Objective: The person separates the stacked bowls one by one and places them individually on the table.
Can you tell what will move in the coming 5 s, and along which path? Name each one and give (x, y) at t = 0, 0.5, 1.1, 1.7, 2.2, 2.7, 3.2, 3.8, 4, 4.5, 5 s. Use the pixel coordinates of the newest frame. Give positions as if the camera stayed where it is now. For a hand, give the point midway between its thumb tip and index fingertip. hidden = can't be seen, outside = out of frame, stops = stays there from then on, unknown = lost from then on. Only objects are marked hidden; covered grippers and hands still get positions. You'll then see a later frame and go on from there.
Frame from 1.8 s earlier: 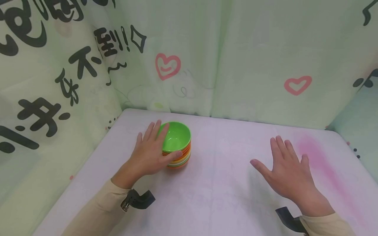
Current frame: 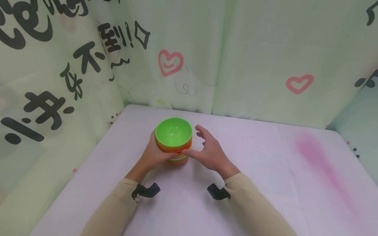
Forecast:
green plastic bowl: (174, 132) (174, 132) (174, 132) (176, 128) (192, 114) (212, 109) (213, 112) (214, 117) stops
right hand: (194, 137) (187, 132) (183, 131) (186, 127) (202, 116) (221, 110) (221, 112) (222, 118) stops

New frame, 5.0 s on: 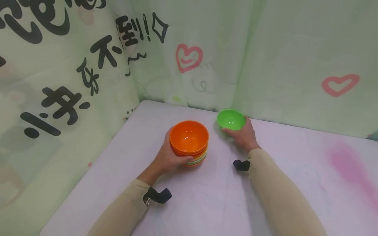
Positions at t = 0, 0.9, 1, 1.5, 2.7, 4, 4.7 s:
orange plastic bowl: (190, 136) (190, 136) (190, 136) (190, 136) (189, 136) (244, 118) (265, 122)
right hand: (239, 122) (246, 120) (246, 119) (215, 128) (197, 133) (251, 118) (273, 121)

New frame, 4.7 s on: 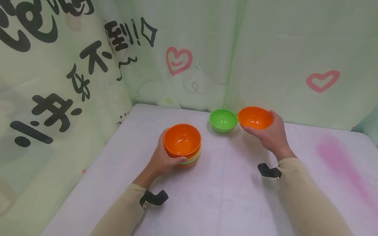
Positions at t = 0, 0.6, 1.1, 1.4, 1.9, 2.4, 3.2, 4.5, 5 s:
right hand: (262, 118) (265, 122) (262, 123) (260, 125) (259, 123) (259, 123) (268, 116) (195, 130) (188, 137)

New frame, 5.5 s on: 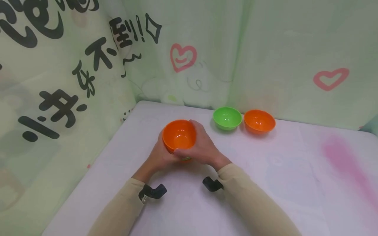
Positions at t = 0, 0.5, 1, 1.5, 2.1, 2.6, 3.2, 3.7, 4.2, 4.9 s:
orange plastic bowl: (180, 136) (174, 135) (178, 130) (201, 124) (218, 132) (219, 138) (220, 139) stops
right hand: (186, 134) (182, 133) (186, 129) (208, 124) (224, 131) (225, 135) (226, 137) (226, 137) (227, 134) (201, 131)

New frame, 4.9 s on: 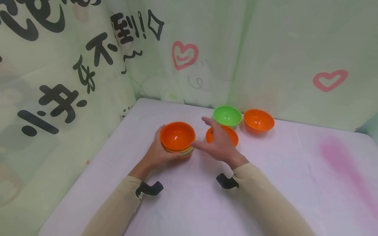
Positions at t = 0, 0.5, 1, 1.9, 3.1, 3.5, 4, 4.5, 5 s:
orange plastic bowl: (178, 136) (178, 135) (177, 134) (179, 134) (195, 121) (219, 113) (250, 118) (264, 132) (263, 138)
stack of colorful bowls: (184, 153) (172, 150) (172, 151) (171, 150) (178, 142) stops
right hand: (202, 129) (186, 135) (186, 136) (184, 136) (202, 122) (225, 115) (255, 119) (270, 132) (268, 138)

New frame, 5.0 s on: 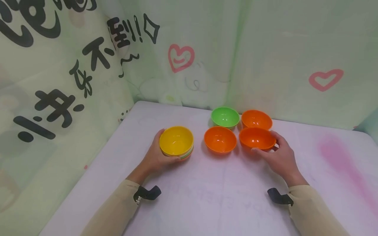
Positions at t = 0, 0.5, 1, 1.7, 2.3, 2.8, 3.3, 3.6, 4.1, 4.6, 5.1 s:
stack of colorful bowls: (177, 143) (176, 143) (176, 143) (176, 143) (176, 142) (177, 143) (177, 143) (176, 144) (176, 142) (171, 143) (167, 145)
left hand: (179, 142) (179, 142) (179, 142) (179, 142) (179, 141) (179, 141) (178, 143) (179, 143) (180, 143) (175, 144) (172, 147)

